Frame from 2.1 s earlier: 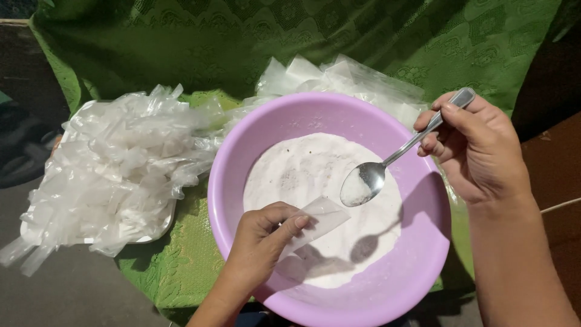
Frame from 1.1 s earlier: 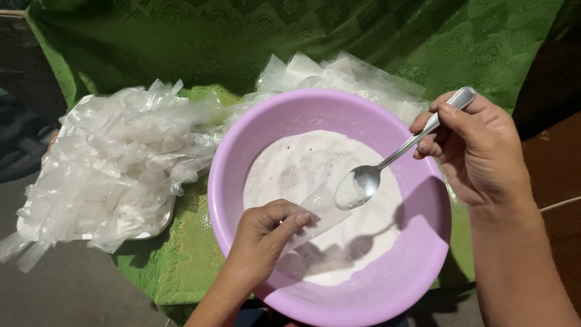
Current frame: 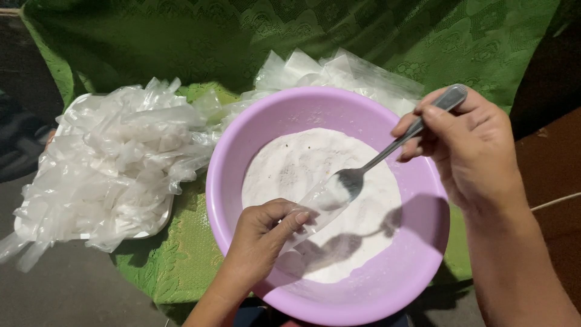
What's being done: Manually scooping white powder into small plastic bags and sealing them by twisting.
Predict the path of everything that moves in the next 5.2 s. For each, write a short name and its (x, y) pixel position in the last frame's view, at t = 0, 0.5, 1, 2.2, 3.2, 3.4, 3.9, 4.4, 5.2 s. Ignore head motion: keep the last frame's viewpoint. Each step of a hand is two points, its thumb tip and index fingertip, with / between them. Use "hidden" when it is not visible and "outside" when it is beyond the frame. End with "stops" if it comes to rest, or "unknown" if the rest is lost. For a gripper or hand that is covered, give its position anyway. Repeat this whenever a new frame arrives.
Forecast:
metal spoon: (388, 152) (393, 160) (373, 195) (372, 163) (359, 203) stops
small clear plastic bag: (313, 216) (307, 225) (308, 228) (307, 222) (309, 206) (313, 189) (309, 206) (333, 256) (296, 222)
left hand: (308, 214)/(316, 216) (311, 222)/(315, 213) (308, 218)/(316, 212) (304, 212)/(316, 224) (302, 209)/(312, 197) (312, 218)/(312, 192) (326, 238)/(324, 206) (298, 211)/(299, 211) (290, 208)/(291, 196)
right hand: (426, 107)/(418, 111) (416, 137)/(406, 139) (388, 161)/(380, 170) (415, 120)/(401, 127) (337, 172)/(329, 167) (333, 149)/(332, 156) (318, 170)/(303, 171) (404, 278)/(406, 289) (297, 289)/(301, 294)

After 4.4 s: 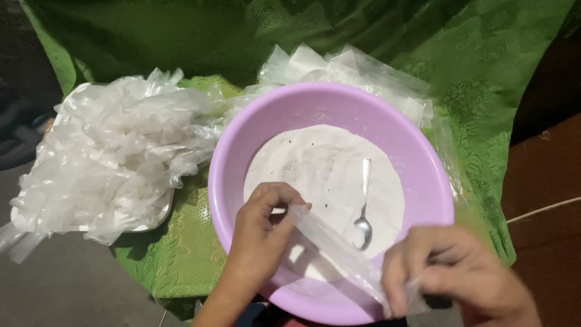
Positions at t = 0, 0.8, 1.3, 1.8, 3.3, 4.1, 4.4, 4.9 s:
small clear plastic bag: (340, 254) (303, 219) (321, 221) (301, 260) (137, 212) (152, 210) hidden hidden
left hand: (303, 208)/(304, 208) (296, 205)/(297, 193) (307, 214)/(315, 212) (305, 250)/(305, 251) (122, 218)/(122, 209) (149, 225)/(139, 198) (117, 249)/(93, 220) (209, 231)/(212, 202)
right hand: (417, 279)/(417, 290) (304, 287)/(307, 292) (316, 236)/(313, 173) (314, 220)/(315, 234) (404, 232)/(391, 216) (460, 127)/(453, 122) (410, 125)/(421, 123) (439, 95)/(442, 94)

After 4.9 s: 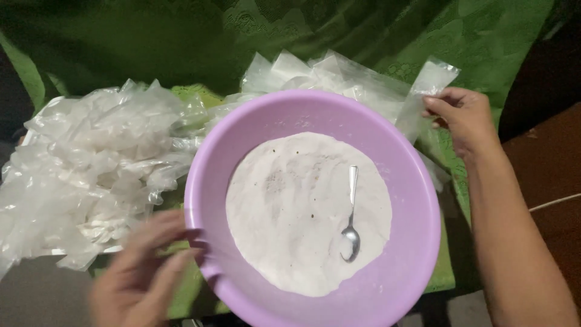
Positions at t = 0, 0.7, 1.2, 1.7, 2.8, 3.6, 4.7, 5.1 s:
metal spoon: (352, 213) (352, 213) (354, 216) (361, 220) (381, 155) (372, 167) (347, 167) (324, 212)
small clear plastic bag: (419, 100) (300, 277) (306, 234) (304, 228) (305, 226) (295, 254) stops
left hand: (188, 257)/(191, 226) (294, 224)/(300, 208) (295, 244)/(294, 197) (302, 244)/(299, 210) (290, 233)/(303, 224) (293, 241)/(307, 216) (297, 244)/(302, 204) (298, 245)/(300, 199)
right hand: (425, 101)/(428, 101) (337, 313)/(315, 317) (361, 184)/(356, 184) (375, 189)/(373, 192) (423, 103)/(412, 110) (416, 128)/(408, 131) (376, 115)/(369, 122) (348, 212)/(323, 204)

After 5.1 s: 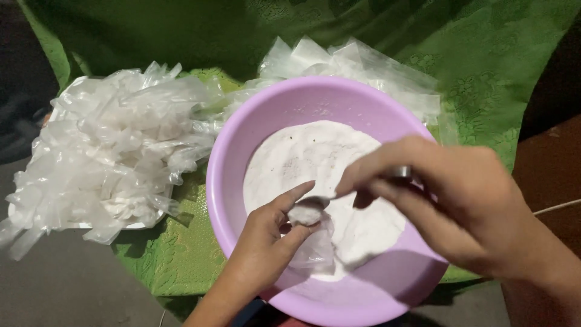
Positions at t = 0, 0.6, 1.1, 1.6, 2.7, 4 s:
metal spoon: (347, 190) (362, 191) stops
small clear plastic bag: (311, 238) (309, 234) (305, 232) (321, 190) (347, 202) (324, 231)
left hand: (312, 227)/(315, 183) (294, 233)/(311, 177) (296, 230)/(310, 178) (322, 229)/(307, 173) (307, 215)/(297, 213) (314, 212)/(319, 209)
right hand: (371, 190)/(347, 181) (403, 164)/(392, 141) (310, 219)/(313, 218) (364, 158)/(371, 153) (375, 211)/(377, 167) (343, 218)/(334, 220)

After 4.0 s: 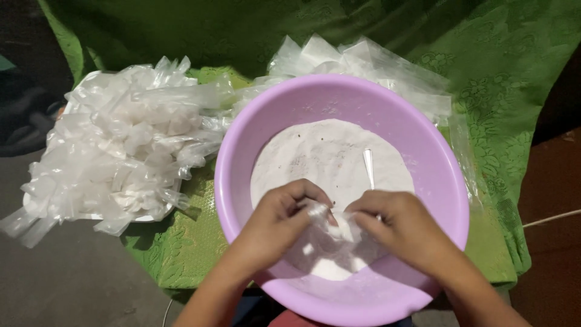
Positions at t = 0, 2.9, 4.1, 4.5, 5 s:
metal spoon: (371, 185) (371, 185) (371, 185) (369, 195) (357, 211)
small clear plastic bag: hidden (324, 58) (312, 229) (315, 234) (319, 241)
left hand: (324, 210)/(329, 207) (305, 68)/(312, 68) (321, 220)/(301, 228) (328, 229)/(311, 235) (334, 240)/(315, 236)
right hand: (352, 217)/(343, 218) (391, 241)/(381, 205) (382, 189)/(378, 187) (366, 149)/(364, 151) (357, 170)/(361, 177)

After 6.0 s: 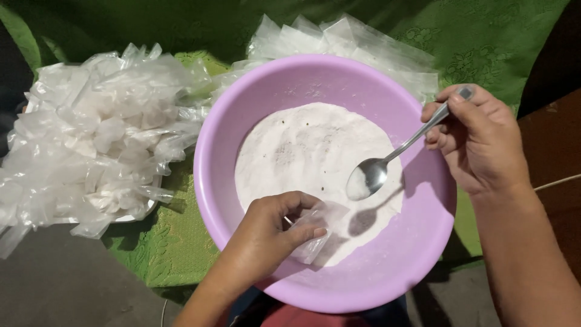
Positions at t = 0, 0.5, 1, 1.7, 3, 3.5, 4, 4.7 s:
metal spoon: (408, 144) (393, 140) (384, 149) (389, 192) (395, 158) (390, 152) (367, 187) (397, 138)
left hand: (324, 230)/(323, 215) (326, 237)/(328, 218) (325, 236)/(328, 217) (324, 237)/(328, 216) (326, 238)/(331, 213) (326, 238)/(327, 214) (325, 237)/(329, 207) (328, 235)/(330, 206)
right hand: (448, 95)/(439, 99) (431, 86)/(425, 93) (420, 94)/(414, 100) (475, 190)/(438, 181) (424, 102)/(417, 113) (462, 85)/(439, 103) (377, 151)/(369, 166) (457, 73)/(438, 90)

